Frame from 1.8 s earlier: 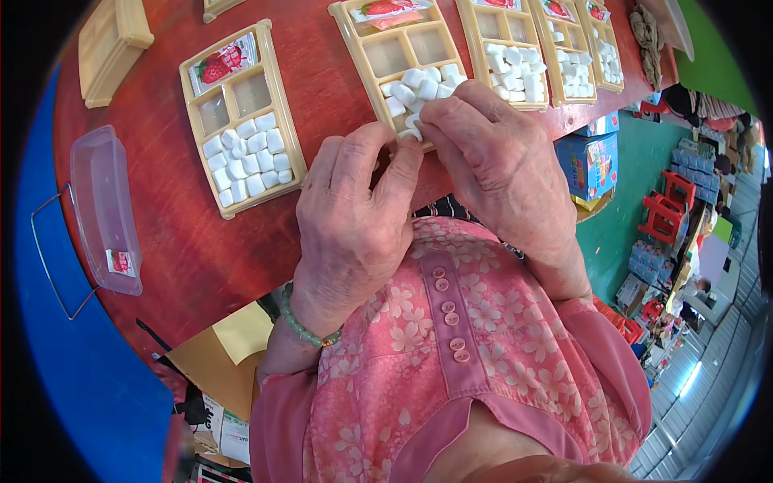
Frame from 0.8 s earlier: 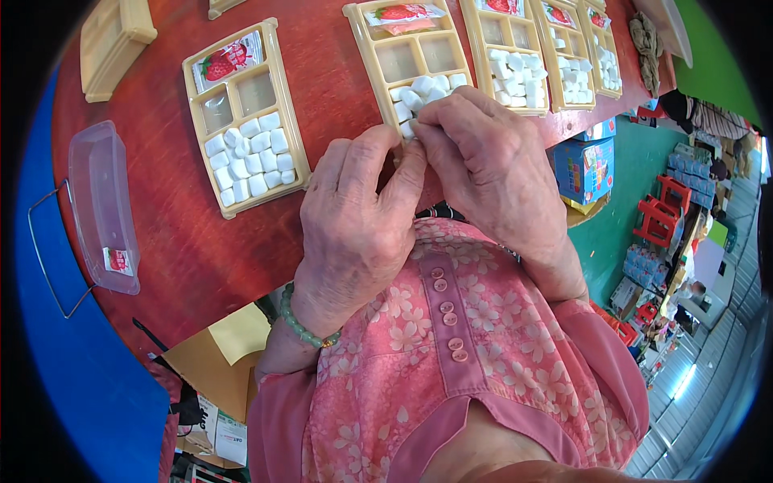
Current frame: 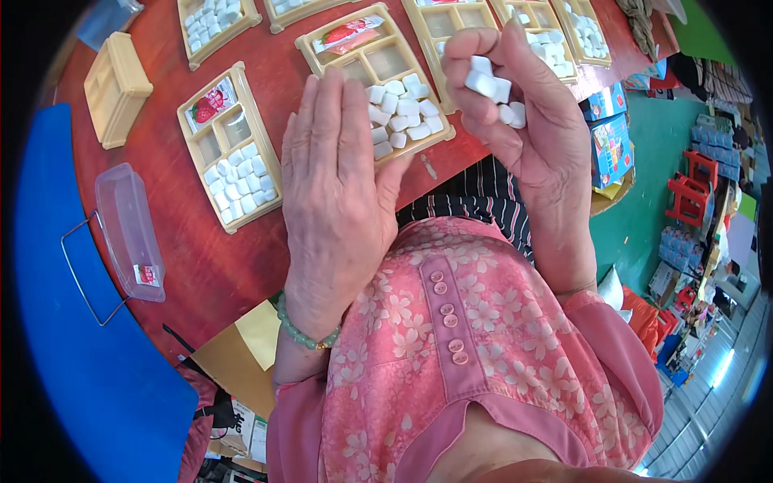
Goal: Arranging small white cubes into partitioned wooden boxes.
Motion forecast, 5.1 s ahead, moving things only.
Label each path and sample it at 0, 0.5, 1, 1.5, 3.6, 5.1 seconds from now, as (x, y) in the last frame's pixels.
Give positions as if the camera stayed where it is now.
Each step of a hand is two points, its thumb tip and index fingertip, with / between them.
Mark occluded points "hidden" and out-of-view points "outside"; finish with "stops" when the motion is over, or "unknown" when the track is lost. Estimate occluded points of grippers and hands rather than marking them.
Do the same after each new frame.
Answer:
handful of small white cubes: (493, 92) (493, 95) (467, 122) (461, 110) hidden hidden
left hand: (396, 149)/(370, 87) (407, 154)/(395, 87) (403, 151)/(385, 83) (417, 164)/(399, 92) (410, 160)/(387, 99) unknown
right hand: (504, 38)/(455, 41) (442, 99)/(440, 88) (430, 117)/(428, 106) (425, 108)/(424, 83) outside (423, 86)/(422, 74)

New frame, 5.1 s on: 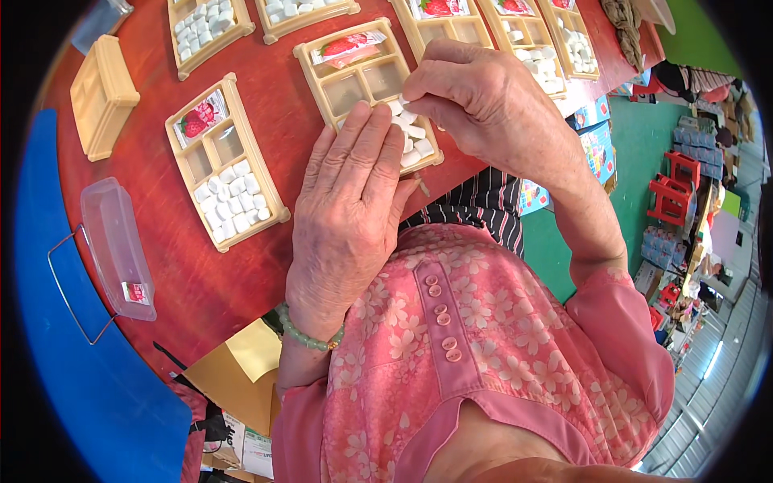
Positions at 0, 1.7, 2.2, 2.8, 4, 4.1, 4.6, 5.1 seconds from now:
right hand: (417, 103)/(416, 91) (413, 131)/(413, 121) (412, 120)/(405, 119) (503, 62)/(463, 64) (413, 175)/(409, 163) (415, 179)/(408, 165) (432, 191)/(416, 165) (438, 195)/(409, 161)

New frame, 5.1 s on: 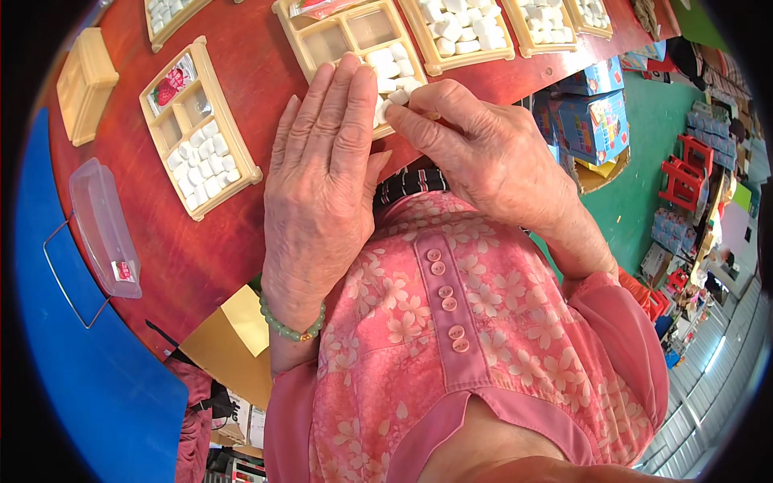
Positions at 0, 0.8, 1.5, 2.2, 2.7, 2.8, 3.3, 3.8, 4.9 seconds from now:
a few small white cubes: hidden (511, 164) (481, 211) (443, 192) (417, 115) (413, 116) hidden hidden hidden
left hand: (379, 147)/(371, 65) (391, 174)/(389, 132) (459, 220)/(463, 200) (416, 199)/(414, 174) (384, 152)/(388, 119) (383, 151)/(389, 117) (385, 154)/(393, 120) (391, 153)/(395, 118) (389, 154)/(394, 114)
right hand: (432, 151)/(396, 112) (543, 72)/(472, 88) (496, 134)/(421, 162) (428, 224)/(423, 201) (440, 126)/(426, 108) (436, 126)/(422, 109) (445, 138)/(423, 118) (455, 156)/(410, 117) (442, 134)/(418, 103)

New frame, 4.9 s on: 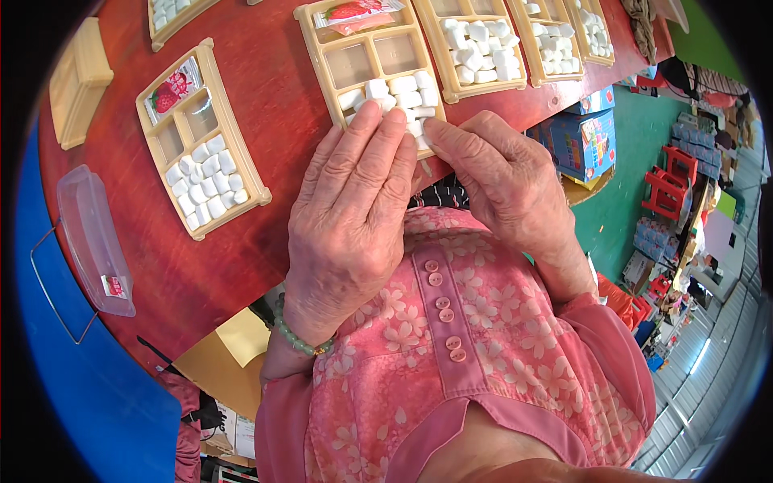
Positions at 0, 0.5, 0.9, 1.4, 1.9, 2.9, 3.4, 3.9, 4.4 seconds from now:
a few small white cubes: hidden (494, 153) (463, 133) (412, 116) (377, 114) hidden hidden hidden hidden
left hand: (400, 176)/(409, 137) (362, 169)/(342, 112) (366, 175)/(360, 129) (376, 177)/(365, 129) (384, 173)/(367, 120) (383, 173)/(380, 128) (378, 173)/(370, 126) (371, 169)/(360, 121) (379, 173)/(362, 123)
right hand: (451, 157)/(432, 127) (469, 172)/(462, 137) (458, 153)/(436, 102) (415, 136)/(414, 112) (394, 132)/(388, 108) (384, 132)/(377, 118) (397, 154)/(385, 123) (400, 188)/(386, 164) (394, 181)/(394, 164)

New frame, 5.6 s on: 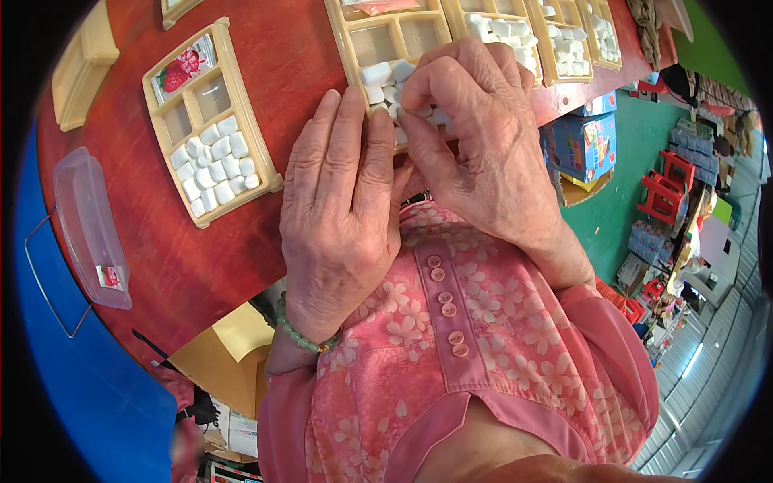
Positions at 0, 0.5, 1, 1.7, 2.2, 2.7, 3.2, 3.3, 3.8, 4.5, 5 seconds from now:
beige partitioned tray with white cubes and red sachets: (401, 65) (401, 65) (401, 65) (401, 65) (401, 65) (391, 61) (388, 61) (383, 60) (374, 60) (346, 53) (346, 53)
left hand: (396, 160)/(379, 113) (394, 161)/(377, 110) (420, 161)/(381, 62) (417, 159)/(384, 64) (425, 160)/(374, 50) (418, 159)/(375, 60) (418, 161)/(379, 65) (415, 160)/(376, 66) (395, 158)/(382, 71) (461, 135)/(466, 45) (469, 136)/(475, 58)
right hand: (420, 117)/(418, 105) (417, 130)/(416, 101) (396, 211)/(417, 73) (390, 214)/(402, 74) (400, 215)/(432, 66) (397, 218)/(419, 75) (388, 194)/(403, 71) (384, 197)/(396, 69) (373, 220)/(384, 71) (468, 155)/(509, 50) (469, 153)/(498, 55)

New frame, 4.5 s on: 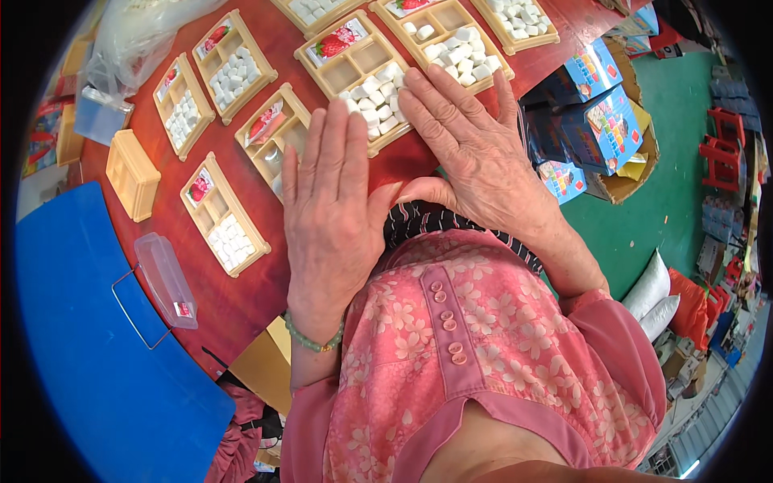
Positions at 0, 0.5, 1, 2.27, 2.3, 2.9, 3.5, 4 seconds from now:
left hand: (391, 184)/(353, 116) (408, 179)/(381, 114) (415, 174)/(373, 100) (396, 176)/(348, 105) (398, 176)/(350, 107) (397, 170)/(359, 105) (386, 166)/(364, 110) (387, 174)/(360, 115)
right hand: (400, 199)/(403, 93) (399, 197)/(401, 100) (391, 189)/(390, 80) (398, 180)/(397, 82) (398, 179)/(397, 84) (395, 175)/(396, 84) (391, 179)/(381, 90) (390, 185)/(381, 93)

